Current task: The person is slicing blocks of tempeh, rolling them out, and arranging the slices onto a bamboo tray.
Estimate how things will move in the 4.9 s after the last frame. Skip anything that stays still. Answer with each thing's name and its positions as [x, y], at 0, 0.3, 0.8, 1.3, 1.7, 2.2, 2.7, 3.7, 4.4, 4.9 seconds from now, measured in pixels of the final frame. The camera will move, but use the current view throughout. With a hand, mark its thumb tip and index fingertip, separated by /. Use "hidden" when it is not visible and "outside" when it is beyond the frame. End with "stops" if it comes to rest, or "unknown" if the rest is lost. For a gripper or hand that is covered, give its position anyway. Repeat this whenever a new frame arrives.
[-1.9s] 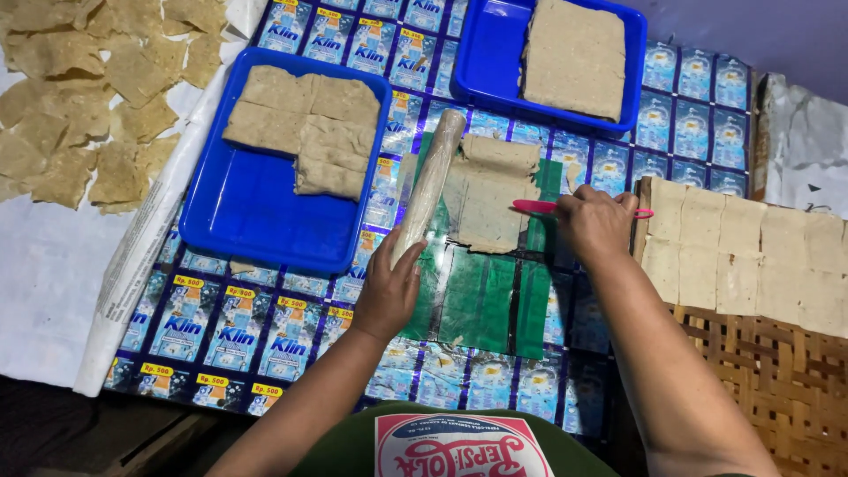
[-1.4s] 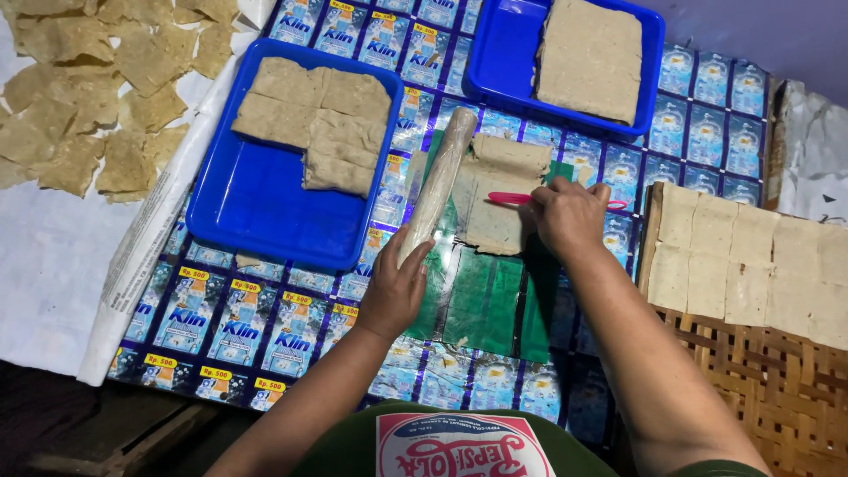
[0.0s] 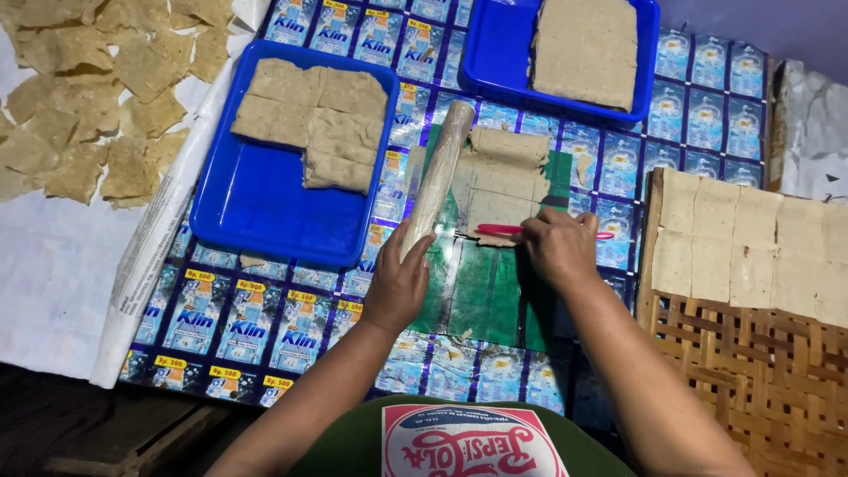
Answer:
pink plastic spatula: [543, 232] [542, 236] [525, 289] [513, 292] [502, 290] [571, 290] [573, 232] [563, 246] [561, 239] [580, 241]
thin square tempeh slice: [498, 212] [498, 212] [498, 212] [498, 212] [498, 212] [498, 212] [498, 212] [498, 212] [478, 183] [541, 231]
small tempeh dough scrap: [494, 240] [494, 240] [494, 240] [494, 240] [479, 243] [450, 239] stops
left hand: [424, 260]/[435, 235] [423, 260]/[434, 234] [422, 262]/[432, 236] [423, 265]/[433, 240] [423, 266]/[434, 243] [420, 268]/[430, 243] [422, 271]/[432, 246] [498, 252]/[483, 205] [483, 181]/[478, 180] [528, 203]/[522, 196]
right hand: [527, 238]/[526, 235] [526, 232]/[532, 227] [519, 282]/[521, 279] [505, 284]/[508, 290] [499, 283]/[502, 291] [570, 296]/[554, 264] [570, 234]/[560, 218] [542, 236]/[555, 247] [541, 263]/[550, 231] [599, 233]/[567, 225]

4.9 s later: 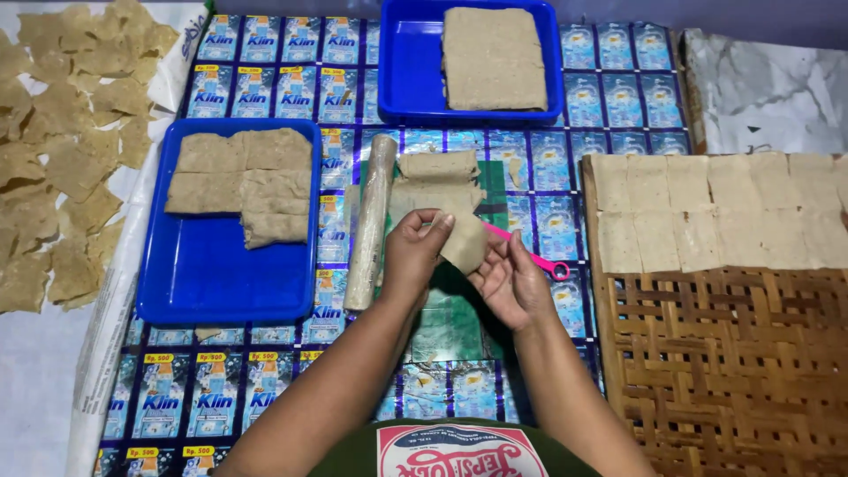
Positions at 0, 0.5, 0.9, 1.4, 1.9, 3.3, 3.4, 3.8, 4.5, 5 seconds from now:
pink plastic spatula: [514, 248] [514, 248] [514, 248] [514, 248] [514, 248] [514, 248] [522, 243] [518, 241] [540, 196] [540, 196]
thin square tempeh slice: [465, 242] [636, 299] outside outside outside outside outside outside hidden hidden
rolled tempeh dough sheet: [436, 182] [436, 182] [436, 182] [436, 182] [436, 182] [436, 182] [436, 182] [436, 182] [432, 188] [437, 206]
left hand: [444, 220]/[440, 214] [596, 263]/[597, 289] [629, 331]/[631, 324] [637, 333]/[642, 321] [640, 333]/[644, 323] [605, 316]/[614, 319] [571, 319]/[572, 316] [404, 288]/[398, 261] [393, 190]/[398, 153] [406, 217]/[411, 193]
right hand: [517, 233]/[488, 232] [683, 302]/[672, 286] outside outside outside [685, 255]/[677, 264] [587, 264]/[589, 267] [533, 253]/[527, 236] [450, 166]/[454, 134] [452, 231]/[441, 208]

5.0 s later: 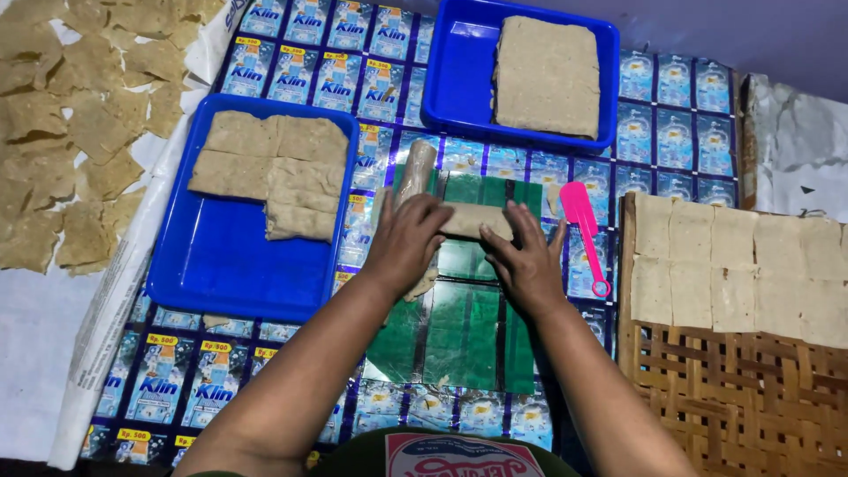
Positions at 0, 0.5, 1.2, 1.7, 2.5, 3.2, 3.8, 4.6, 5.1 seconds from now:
plastic-wrapped rolling pin: [404, 219] [415, 242] [466, 231] [467, 218] [460, 248] [461, 262] [464, 233] [452, 243] [449, 286]
rolled tempeh dough sheet: [470, 221] [454, 235] stops
left hand: [443, 237]/[452, 212] [394, 289]/[401, 228] [433, 195]/[419, 206] [431, 162]/[417, 176] [417, 216]/[415, 190] [428, 257]/[421, 226] [425, 178]/[419, 142] [412, 235]/[410, 207] [402, 299]/[410, 267]
right hand: [487, 256]/[480, 232] [512, 233]/[508, 203] [516, 207]/[523, 222] [518, 182]/[528, 204] [515, 229]/[524, 186] [499, 261]/[523, 226] [504, 191]/[524, 154] [489, 238]/[510, 206] [495, 310]/[505, 268]

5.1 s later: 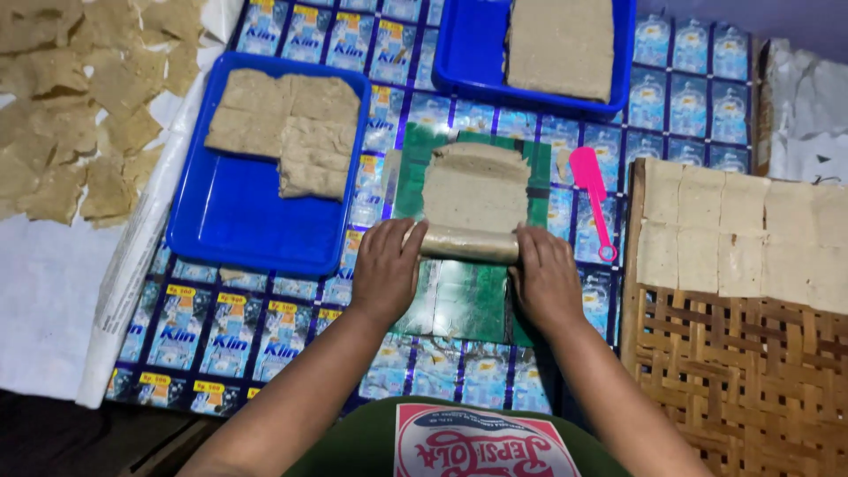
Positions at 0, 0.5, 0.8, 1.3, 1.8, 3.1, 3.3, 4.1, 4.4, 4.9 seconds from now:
pink plastic spatula: [596, 201] [596, 201] [596, 201] [596, 201] [596, 201] [596, 201] [596, 201] [596, 201] [596, 201] [605, 180]
plastic-wrapped rolling pin: [464, 244] [463, 218] [467, 186] [464, 191] [464, 205] [462, 217] [462, 213] [456, 206] [463, 221] [389, 159]
left hand: [417, 253]/[427, 220] [432, 207]/[426, 176] [437, 136]/[430, 105] [431, 165]/[431, 137] [427, 205]/[423, 173] [432, 232]/[433, 196] [436, 225]/[434, 190] [425, 215]/[426, 178] [433, 238]/[427, 199] [401, 217]/[386, 173]
right hand: [509, 269]/[520, 226] [497, 232]/[522, 194] [510, 151]/[526, 119] [499, 186]/[529, 149] [492, 224]/[528, 181] [490, 245]/[517, 205] [492, 242]/[518, 201] [483, 235]/[514, 191] [541, 208]/[544, 189] [602, 189]/[608, 170]

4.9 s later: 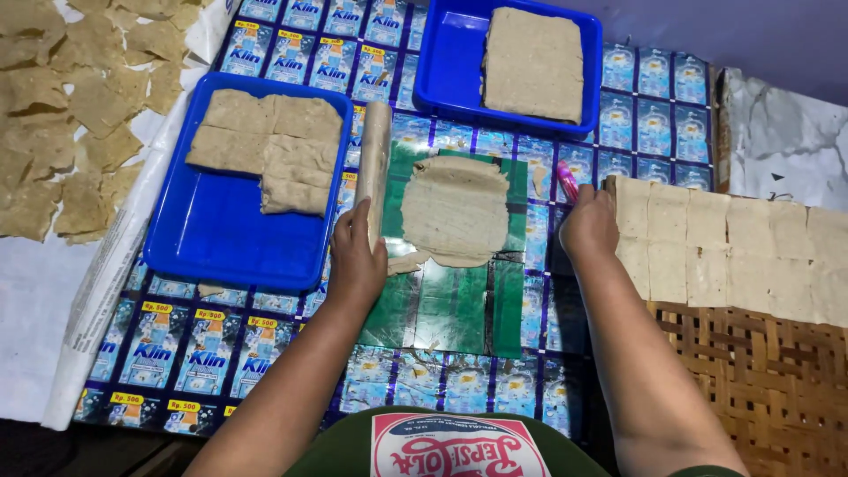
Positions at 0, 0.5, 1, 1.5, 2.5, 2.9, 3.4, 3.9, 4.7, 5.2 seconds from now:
pink plastic spatula: [579, 205] [579, 214] [560, 207] [539, 203] [464, 269] [438, 296] [433, 269] [464, 272] [507, 307] [493, 303]
left hand: [383, 244]/[368, 200] [385, 249]/[381, 220] [384, 248]/[381, 221] [383, 248]/[381, 222] [396, 254]/[390, 230] stops
right hand: [577, 213]/[582, 195] [563, 213]/[562, 217] [543, 205]/[544, 210] [521, 203]/[526, 207] [455, 256]/[467, 255] [435, 279]/[445, 280] [431, 251]/[440, 254] [462, 255]/[471, 258] [503, 291]/[512, 296] [490, 285]/[498, 288]

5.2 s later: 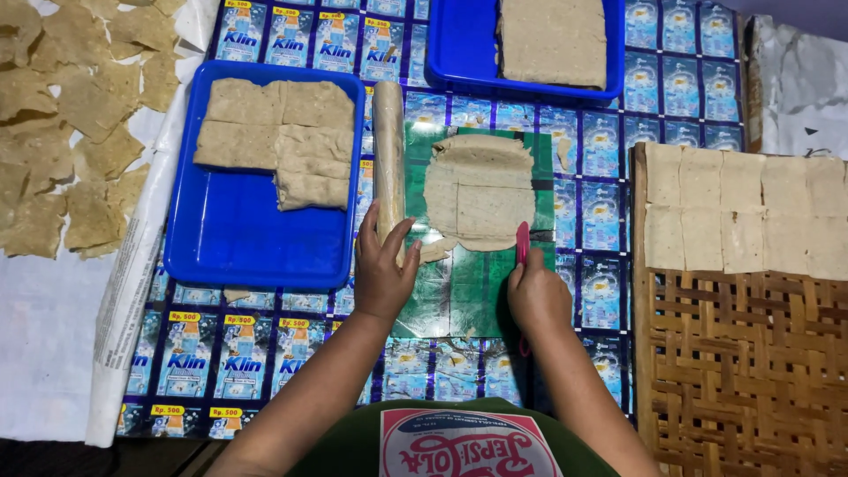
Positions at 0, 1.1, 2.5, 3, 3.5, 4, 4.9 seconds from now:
pink plastic spatula: [523, 286] [527, 241] [541, 226] [539, 247] [575, 250] [581, 219] [546, 287]
right hand: [520, 268]/[527, 270] [521, 225]/[531, 226] [528, 233]/[528, 234] [524, 247]/[520, 235] [564, 249]/[546, 232] [576, 200]/[574, 204] [542, 295]/[527, 278]

